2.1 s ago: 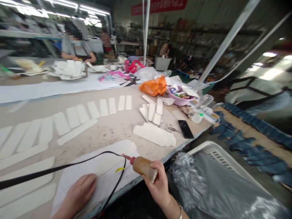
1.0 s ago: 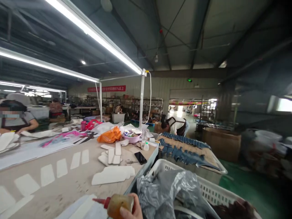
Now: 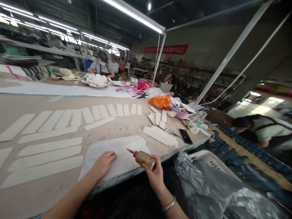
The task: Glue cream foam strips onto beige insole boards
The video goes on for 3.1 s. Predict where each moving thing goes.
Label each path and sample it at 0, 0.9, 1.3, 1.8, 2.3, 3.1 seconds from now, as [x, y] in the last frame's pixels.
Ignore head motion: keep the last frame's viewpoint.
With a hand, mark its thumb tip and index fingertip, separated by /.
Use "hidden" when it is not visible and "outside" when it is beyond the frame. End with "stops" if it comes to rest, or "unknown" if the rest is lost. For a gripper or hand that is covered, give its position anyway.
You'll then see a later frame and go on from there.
amber glue bottle with red nozzle: [145, 160] [130, 159] [142, 156] [151, 152] [131, 160] [148, 159]
right hand: [146, 164]/[151, 157] [137, 165]/[133, 159] [147, 163]/[145, 156] [155, 158]/[154, 151] [137, 167]/[135, 159] [152, 166]/[150, 159]

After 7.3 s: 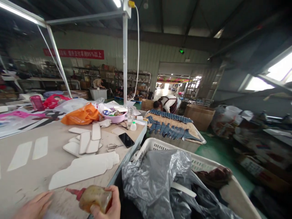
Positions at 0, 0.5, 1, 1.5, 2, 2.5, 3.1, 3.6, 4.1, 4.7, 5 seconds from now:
amber glue bottle with red nozzle: [94, 199] [94, 199] [93, 199] [95, 200] outside outside outside outside outside outside outside
long cream strip: hidden hidden hidden [80, 170] outside outside outside outside outside outside outside

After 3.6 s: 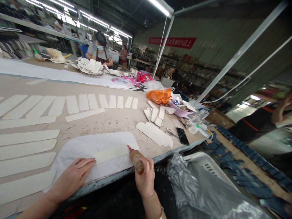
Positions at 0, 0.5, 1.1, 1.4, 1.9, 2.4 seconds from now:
amber glue bottle with red nozzle: [137, 160] [138, 161] [111, 175] [120, 175] [146, 166] [125, 168]
right hand: [140, 167]/[140, 160] [139, 166]/[141, 161] [117, 181]/[115, 173] [126, 183]/[125, 174] [147, 173]/[148, 167] [131, 177]/[129, 168]

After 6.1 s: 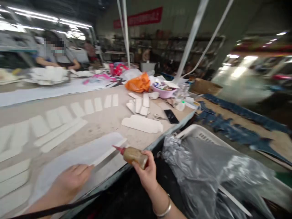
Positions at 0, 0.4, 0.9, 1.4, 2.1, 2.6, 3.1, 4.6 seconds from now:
amber glue bottle with red nozzle: [135, 157] [109, 175] [93, 184] [118, 165] [113, 169] [95, 185] [102, 188] [128, 156]
long cream strip: [106, 155] [101, 163] [103, 160] [102, 161] stops
left hand: [87, 174]/[93, 171] [69, 188]/[77, 182] [70, 191]/[78, 183] [73, 191]/[77, 184] [72, 190]/[78, 184] [71, 190]/[77, 184] [72, 190]/[77, 185] [77, 184]/[80, 185]
right hand: [134, 163]/[141, 154] [112, 180]/[115, 171] [104, 188]/[96, 182] [125, 171]/[122, 163] [118, 175]/[117, 167] [104, 188]/[99, 181] [111, 192]/[106, 183] [131, 160]/[132, 154]

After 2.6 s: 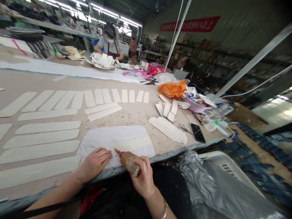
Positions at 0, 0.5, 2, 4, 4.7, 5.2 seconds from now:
amber glue bottle with red nozzle: [130, 163] [135, 168] [158, 152] [176, 157] [177, 158] [165, 158]
long cream strip: [131, 145] [130, 146] [129, 145] [109, 120] stops
long cream strip: hidden hidden hidden hidden [168, 128] [136, 149]
right hand: [135, 170]/[135, 162] [140, 176]/[139, 167] [160, 158]/[163, 153] [176, 161]/[184, 160] [177, 162]/[185, 160] [165, 164]/[172, 159]

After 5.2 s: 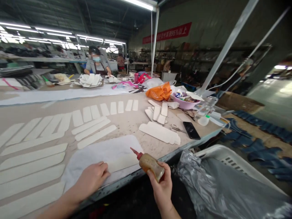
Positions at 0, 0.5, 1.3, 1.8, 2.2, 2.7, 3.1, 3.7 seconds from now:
amber glue bottle with red nozzle: [151, 166] [118, 180] [134, 173] [148, 167] [118, 182] [112, 192] [135, 180] [119, 186]
long cream strip: [124, 162] [119, 165] [119, 164] stops
left hand: [108, 171]/[105, 175] [94, 180]/[99, 177] [94, 180]/[99, 177] [95, 180]/[98, 177] [94, 181]/[99, 178] [94, 181]/[98, 178] stops
right hand: [152, 173]/[159, 165] [123, 187]/[124, 177] [140, 180]/[138, 172] [150, 173]/[151, 166] [125, 187]/[123, 178] [120, 199]/[116, 188] [140, 187]/[140, 178] [128, 194]/[125, 183]

